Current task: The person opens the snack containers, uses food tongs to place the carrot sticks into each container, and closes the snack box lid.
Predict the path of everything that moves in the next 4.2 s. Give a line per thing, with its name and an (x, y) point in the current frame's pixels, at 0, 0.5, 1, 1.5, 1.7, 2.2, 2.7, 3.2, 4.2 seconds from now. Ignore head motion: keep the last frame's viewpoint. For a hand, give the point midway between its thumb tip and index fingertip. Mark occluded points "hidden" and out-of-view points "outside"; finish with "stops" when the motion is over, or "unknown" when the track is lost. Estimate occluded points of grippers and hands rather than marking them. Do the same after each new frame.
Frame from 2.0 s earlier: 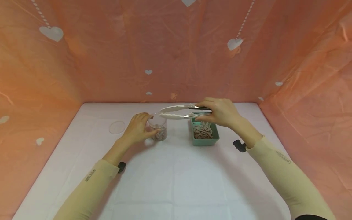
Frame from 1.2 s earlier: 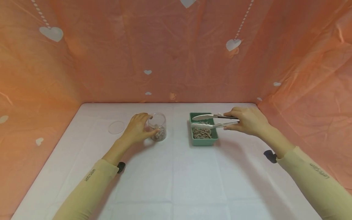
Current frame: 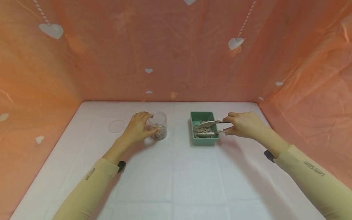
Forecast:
white-tipped metal food tongs: (217, 127) (216, 127) (217, 125) (217, 125) (216, 124) (217, 125) (217, 125) (218, 123) (212, 112)
right hand: (224, 129) (223, 129) (226, 125) (223, 126) (223, 125) (225, 126) (226, 126) (226, 125) (220, 115)

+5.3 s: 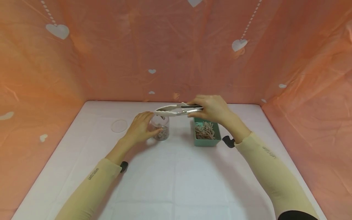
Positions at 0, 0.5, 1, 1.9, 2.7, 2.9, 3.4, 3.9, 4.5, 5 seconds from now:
white-tipped metal food tongs: (180, 110) (178, 114) (182, 113) (220, 120) (219, 128) (218, 126) stops
right hand: (186, 112) (184, 116) (188, 115) (228, 123) (226, 129) (225, 127) stops

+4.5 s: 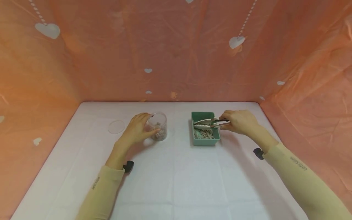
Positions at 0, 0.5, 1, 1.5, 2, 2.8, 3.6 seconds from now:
white-tipped metal food tongs: (214, 123) (215, 124) (217, 122) (221, 121) (221, 113) (189, 110) (181, 118)
small pinch of pale snack sticks: hidden hidden hidden (199, 119) (195, 111) (161, 111) (152, 118)
right hand: (219, 125) (221, 126) (225, 125) (230, 124) (229, 116) (197, 114) (188, 122)

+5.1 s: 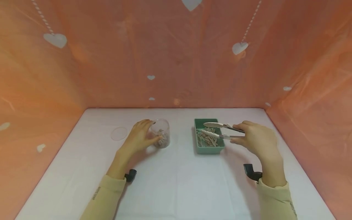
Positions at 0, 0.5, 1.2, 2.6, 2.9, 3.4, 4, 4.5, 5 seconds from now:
white-tipped metal food tongs: (223, 131) (219, 134) (218, 135) (212, 123) (195, 122) (183, 124) (202, 121) (221, 125) (224, 130)
right hand: (231, 136) (225, 137) (224, 139) (217, 128) (201, 127) (189, 128) (207, 124) (229, 126) (231, 128)

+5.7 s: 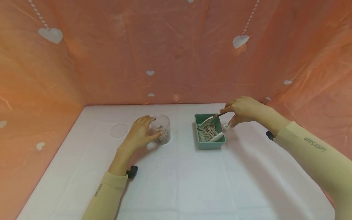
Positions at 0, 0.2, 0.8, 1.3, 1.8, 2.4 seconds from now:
white-tipped metal food tongs: (221, 122) (221, 122) (222, 126) (223, 126) (225, 121) (228, 115)
bunch of pale snack sticks: hidden hidden (210, 133) (210, 133) (211, 127) (212, 119)
right hand: (224, 120) (224, 121) (226, 125) (229, 125) (232, 121) (236, 115)

